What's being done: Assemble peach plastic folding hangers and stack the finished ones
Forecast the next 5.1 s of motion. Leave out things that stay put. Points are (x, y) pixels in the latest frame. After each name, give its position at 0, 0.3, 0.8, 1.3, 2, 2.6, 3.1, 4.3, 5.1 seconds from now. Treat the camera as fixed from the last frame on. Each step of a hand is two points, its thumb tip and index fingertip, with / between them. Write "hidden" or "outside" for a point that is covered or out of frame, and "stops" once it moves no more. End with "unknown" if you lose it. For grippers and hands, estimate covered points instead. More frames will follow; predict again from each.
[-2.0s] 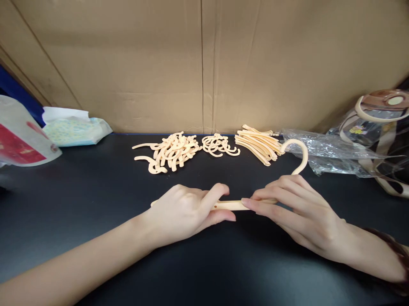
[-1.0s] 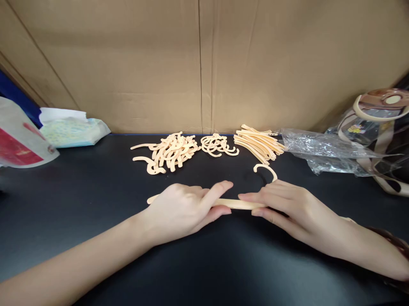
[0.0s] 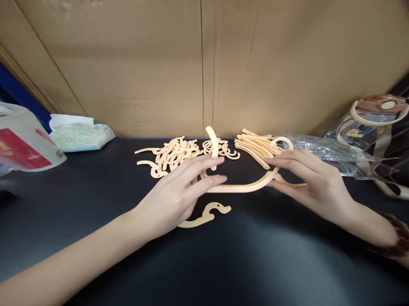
peach folding hanger: (270, 176) (270, 179) (268, 189) (262, 190) (255, 192) (235, 157) (234, 168) (218, 196) (160, 222)
peach S-shaped hanger clip: (207, 215) (207, 215) (207, 215) (207, 215) (207, 215) (207, 215) (251, 205) (292, 168) (267, 199)
left hand: (198, 181)/(224, 179) (214, 199)/(236, 173) (229, 213)/(258, 204) (228, 219)/(252, 212) (213, 196)/(233, 175) (202, 173)/(211, 153) (205, 176)/(210, 166) (231, 225)/(238, 204) (208, 218)/(227, 203)
right hand: (271, 179)/(268, 164) (271, 180)/(273, 151) (270, 190)/(268, 166) (269, 190)/(265, 178) (270, 187)/(264, 174) (261, 280)/(229, 220) (258, 204)/(252, 203) (290, 172)/(276, 155) (265, 198)/(258, 200)

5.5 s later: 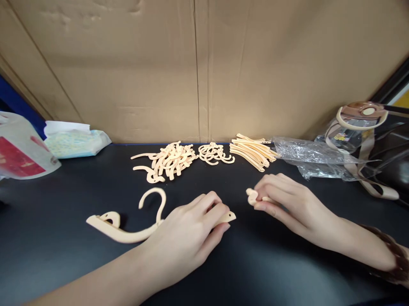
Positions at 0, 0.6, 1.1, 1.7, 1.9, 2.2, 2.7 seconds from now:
peach folding hanger: (158, 224) (172, 209) (171, 207) (175, 213) (175, 210) (171, 210) (185, 215)
peach S-shaped hanger clip: (256, 197) (257, 227) (264, 231) (263, 245) (261, 244) (252, 231) (250, 177)
left hand: (223, 221)/(228, 222) (227, 226)/(242, 209) (228, 226)/(241, 213) (229, 233)/(239, 231) (230, 233)/(241, 231) (225, 229)/(234, 227) (220, 224)/(232, 219)
right hand: (258, 203)/(258, 208) (251, 221)/(264, 232) (254, 221)/(269, 233) (252, 240)/(271, 250) (252, 241)/(267, 251) (249, 237)/(258, 237) (273, 189)/(260, 188)

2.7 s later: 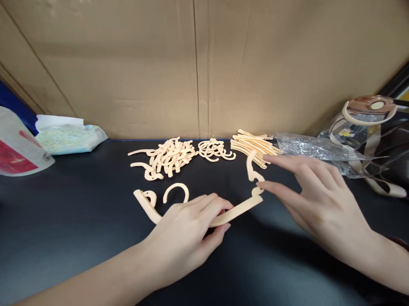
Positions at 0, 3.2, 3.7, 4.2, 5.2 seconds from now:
peach folding hanger: (182, 217) (122, 203) stops
peach S-shaped hanger clip: (254, 174) (112, 192) stops
peach S-shaped hanger clip: hidden hidden hidden (163, 155) (166, 144)
right hand: (278, 187)/(264, 185) (253, 220)/(241, 213) (253, 219)/(241, 213) (252, 221)/(241, 213) (263, 159)/(264, 153)

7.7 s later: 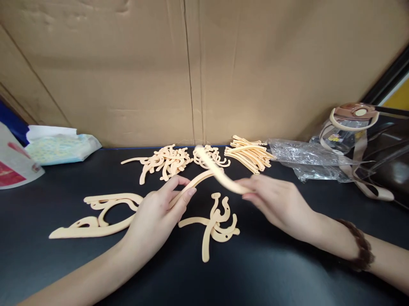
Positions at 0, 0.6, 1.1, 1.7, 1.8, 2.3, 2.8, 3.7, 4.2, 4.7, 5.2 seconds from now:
peach curved hanger arm: (194, 183) (199, 184) (196, 177) (195, 179) (196, 180) (197, 181) (197, 181) (215, 205) (216, 190) (213, 188) (209, 196)
peach curved hanger arm: (220, 176) (220, 180) (228, 174) (236, 160) (219, 188) (233, 165) (249, 154) (227, 189) (220, 197) (223, 189) (223, 189)
left hand: (195, 189)/(190, 192) (196, 182)/(189, 203) (197, 186)/(193, 202) (197, 183)/(189, 206) (198, 185)/(190, 205) (199, 187)/(195, 204) (196, 187)/(194, 198) (197, 200)/(204, 206) (191, 190)/(199, 188) (185, 187)/(191, 179) (185, 187)/(191, 181)
right hand: (247, 196)/(237, 191) (246, 199)/(234, 195) (247, 201)/(239, 198) (248, 193)/(239, 190) (244, 199)/(232, 197) (249, 199)/(232, 197) (250, 176)/(250, 187) (242, 194)/(239, 190) (243, 209)/(249, 211) (241, 240)/(227, 231) (245, 234)/(241, 240)

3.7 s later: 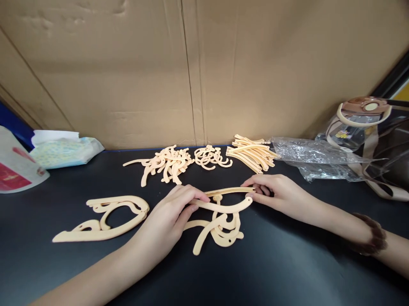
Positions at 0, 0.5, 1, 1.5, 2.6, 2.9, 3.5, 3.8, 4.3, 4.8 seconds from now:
peach hanger hook: (225, 222) (225, 222) (225, 222) (235, 222) (279, 188) (276, 190) (268, 196) (256, 192) (250, 222) (246, 242)
peach curved hanger arm: (217, 207) (218, 192) (214, 190) (210, 198) (201, 212) (197, 214) (184, 216) (180, 220) (177, 211) (197, 212)
peach curved hanger arm: (229, 190) (221, 199) (221, 189) stops
left hand: (198, 203)/(206, 208) (192, 192)/(200, 190) (186, 189)/(192, 182) (186, 189)/(191, 183) (211, 220)/(220, 212) (208, 216)/(216, 219) (185, 218)/(213, 217) (197, 227)/(217, 222) (193, 214)/(212, 206) (203, 211)/(220, 206)
right hand: (245, 195)/(241, 191) (245, 211)/(252, 213) (244, 244)/(229, 235) (248, 239)/(244, 244) (261, 174)/(257, 178) (257, 183)/(246, 177) (269, 200)/(263, 197) (263, 195)/(252, 193) (261, 209)/(251, 214) (254, 235)/(250, 240)

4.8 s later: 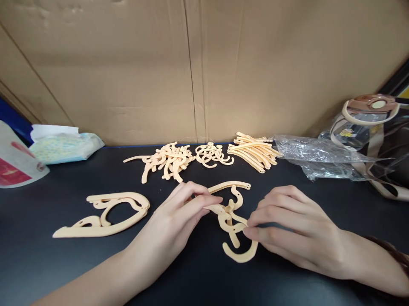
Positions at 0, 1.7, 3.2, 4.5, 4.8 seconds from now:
peach hanger hook: (250, 240) (259, 261) (242, 255) (202, 178) (205, 178)
peach curved hanger arm: (198, 208) (199, 232) (191, 224) (187, 236) (186, 242)
peach curved hanger arm: (224, 184) (224, 184) (224, 184) (295, 227) (266, 216)
left hand: (205, 208)/(222, 203) (219, 216)/(222, 241) (194, 220)/(217, 215) (207, 194)/(217, 214) (211, 198)/(222, 203)
right hand: (257, 233)/(253, 238) (276, 281)/(246, 272) (267, 247)/(246, 239) (258, 183)/(256, 207) (254, 206)/(259, 226)

